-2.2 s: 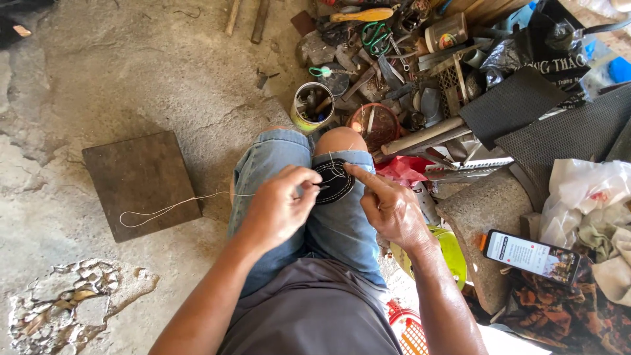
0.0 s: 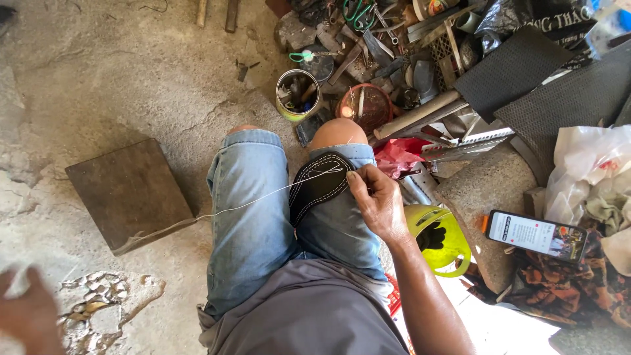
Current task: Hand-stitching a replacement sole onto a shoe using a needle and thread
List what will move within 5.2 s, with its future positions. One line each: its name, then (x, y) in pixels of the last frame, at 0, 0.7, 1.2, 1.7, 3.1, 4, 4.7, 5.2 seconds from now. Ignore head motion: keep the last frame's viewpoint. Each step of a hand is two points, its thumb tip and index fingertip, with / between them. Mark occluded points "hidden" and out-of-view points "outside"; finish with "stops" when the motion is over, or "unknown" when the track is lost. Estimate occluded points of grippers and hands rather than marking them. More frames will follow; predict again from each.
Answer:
black shoe sole with white stitching: (317, 187) (320, 178) (318, 177) (319, 177) (329, 185) (331, 180) (310, 184) (310, 186)
stitching awl with wooden handle: hidden (326, 217) (336, 212) (338, 211) (326, 187) (329, 181) (299, 173) hidden
white thread: (227, 210) (198, 205) (203, 203) (198, 196) (187, 206) stops
left hand: (36, 264)/(13, 267) (336, 201)/(345, 183) (337, 197)/(349, 177) (335, 196)/(346, 179) (318, 205)/(336, 181) (320, 200)/(339, 178) (289, 186)/(312, 165) (291, 178)/(319, 167)
right hand: (350, 175)/(352, 186) (384, 161)/(380, 169) (407, 168)/(405, 175) (479, 161)/(468, 162) (354, 176)/(361, 177) (349, 179)/(359, 178) (318, 179)/(333, 176) (321, 178)/(329, 185)

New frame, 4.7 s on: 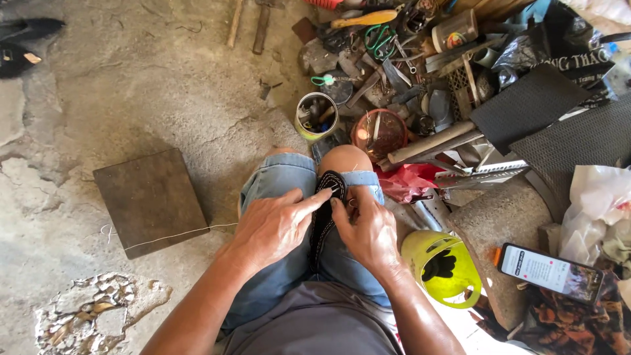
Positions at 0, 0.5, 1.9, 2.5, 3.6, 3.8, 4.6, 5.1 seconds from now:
black shoe sole with white stitching: (326, 209) (326, 212) (318, 220) stops
stitching awl with wooden handle: (317, 198) hidden (287, 194) (284, 192) (311, 186) (304, 192) (271, 201) (317, 214)
white thread: (197, 230) (197, 230) (165, 267) (188, 240) (194, 236) stops
left hand: (307, 210)/(330, 191) (310, 202)/(337, 193) (315, 193)/(313, 198) (311, 190)/(314, 196) (321, 189)/(303, 197) (323, 199)/(290, 213) (295, 198)/(292, 206) (317, 210)/(313, 209)
right hand: (334, 204)/(349, 202) (338, 203)/(345, 211) (370, 214)/(360, 215) (339, 201)/(337, 193) (340, 200)/(322, 179) (340, 195)/(324, 179) (355, 205)/(356, 175) (327, 201)/(343, 204)

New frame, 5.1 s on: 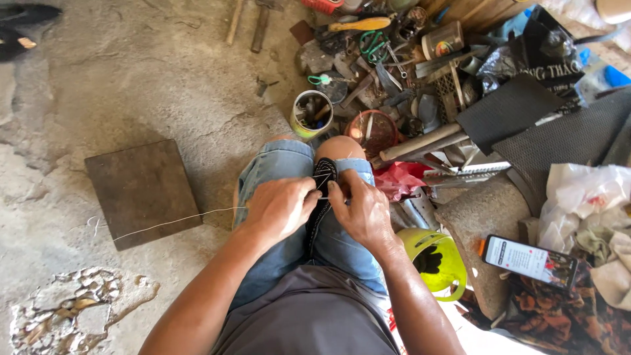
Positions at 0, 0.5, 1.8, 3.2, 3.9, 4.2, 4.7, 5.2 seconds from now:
black shoe sole with white stitching: (319, 205) (322, 202) (317, 205) (334, 191) (335, 193) (324, 206) (398, 224) (418, 217)
stitching awl with wooden handle: (317, 199) (288, 195) (82, 301) (332, 203) (279, 228) (290, 220) (309, 207) (330, 192)
white thread: (207, 212) (204, 212) (228, 229) (248, 210) (250, 203) (248, 203) (254, 210) (254, 210)
left hand: (317, 195)/(314, 194) (317, 180)/(307, 190) (66, 286)/(61, 316) (329, 195)/(341, 186) (350, 220)/(335, 187) (326, 193)/(321, 170) (351, 215)/(351, 197) (321, 217)/(332, 182)
right hand: (327, 187)/(341, 191) (337, 184)/(347, 195) (345, 191)/(358, 206) (424, 174)/(417, 192) (432, 184)/(419, 197) (386, 207)/(391, 189) (363, 229)/(376, 210) (393, 216)/(395, 217)

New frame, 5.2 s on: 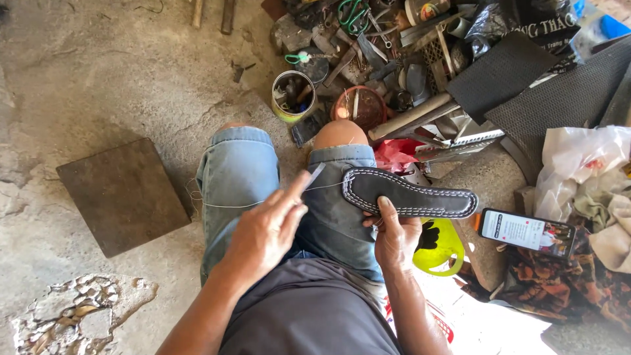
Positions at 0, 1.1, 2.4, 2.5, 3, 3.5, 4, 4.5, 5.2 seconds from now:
black shoe sole with white stitching: (408, 196) (408, 201) (350, 229) (351, 228) (328, 243) (325, 245) (311, 231) (313, 237) (306, 211)
stitching awl with wooden handle: (310, 180) (337, 187) hidden hidden (309, 185) (298, 190) (284, 181) (264, 190) (247, 168)
white thread: (237, 207) (237, 207) (237, 207) (237, 207) (237, 207) (237, 207) (188, 196) (192, 198) (194, 190)
left hand: (303, 207)/(311, 170) (328, 206)/(343, 186) (314, 183)/(334, 172) (318, 180)/(338, 169) (302, 189)/(320, 178) (288, 195)/(307, 184) (288, 184)/(300, 181) (294, 191)/(296, 191) (297, 163)/(292, 167)
right hand: (383, 197)/(385, 199) (374, 195)/(381, 195) (341, 207)/(348, 183) (342, 206)/(349, 182) (333, 231)/(339, 197) (331, 190)/(330, 171) (339, 196)/(333, 198) (324, 199)/(322, 183) (332, 171)/(312, 163)

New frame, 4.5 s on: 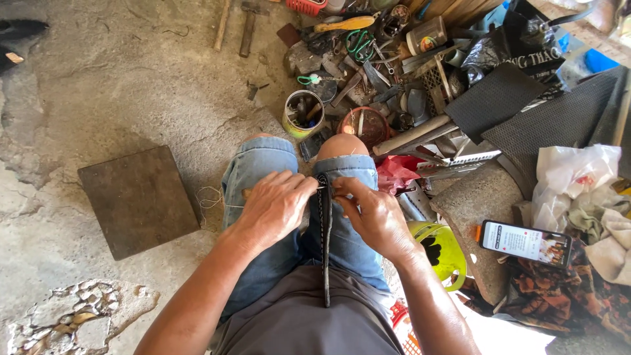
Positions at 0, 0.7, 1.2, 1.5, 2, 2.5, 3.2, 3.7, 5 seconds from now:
black shoe sole with white stitching: (325, 237) (321, 210) (322, 202) (320, 204) (320, 203) (318, 207) (327, 214) (286, 208) (343, 232)
stitching awl with wooden handle: (281, 191) (267, 170) (231, 172) (227, 183) (276, 167) (290, 185) hidden hidden (332, 202)
white thread: (212, 198) (213, 190) (285, 169) (285, 173) (305, 167) (310, 176) (316, 166) (358, 219) (335, 184)
left hand: (308, 193)/(311, 193) (313, 167)/(307, 171) (299, 177)/(264, 177) (292, 184)/(259, 183) (295, 173)/(291, 170) (309, 185)/(299, 190) (318, 159)/(308, 162) (267, 195)/(274, 185) (338, 190)/(324, 203)
right hand: (337, 200)/(335, 185) (346, 173)/(327, 166) (335, 165)/(322, 159) (333, 174)/(318, 146) (338, 176)/(342, 144) (320, 170)/(330, 178) (329, 193)/(342, 175) (281, 228)/(293, 204) (353, 204)/(355, 189)

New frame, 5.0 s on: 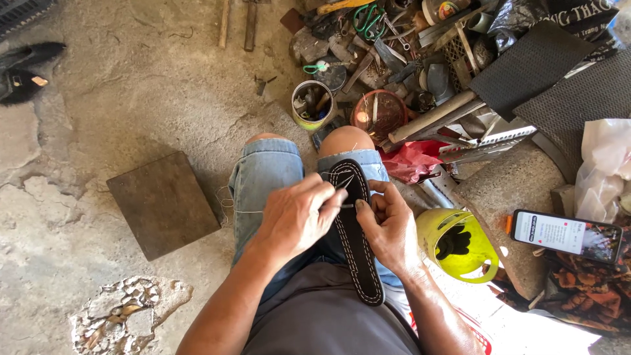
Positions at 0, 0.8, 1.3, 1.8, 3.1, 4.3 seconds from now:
black shoe sole with white stitching: (355, 232) (343, 222) (335, 223) (337, 226) (337, 223) (364, 218)
stitching awl with wooden handle: (335, 206) (242, 215) (36, 330) (91, 321) (313, 199) hidden
white thread: (340, 184) (303, 189) (239, 214) (247, 220) (223, 212) (231, 209)
left hand: (341, 194)/(328, 208) (271, 218)/(270, 224) (7, 315)/(27, 317) (69, 287)/(68, 297) (312, 189)/(316, 193) (348, 218)/(349, 207)
right hand: (362, 204)/(364, 188) (346, 200)/(354, 182) (330, 205)/(338, 185) (417, 174)/(420, 180) (352, 190)/(356, 177) (353, 236)/(363, 197)

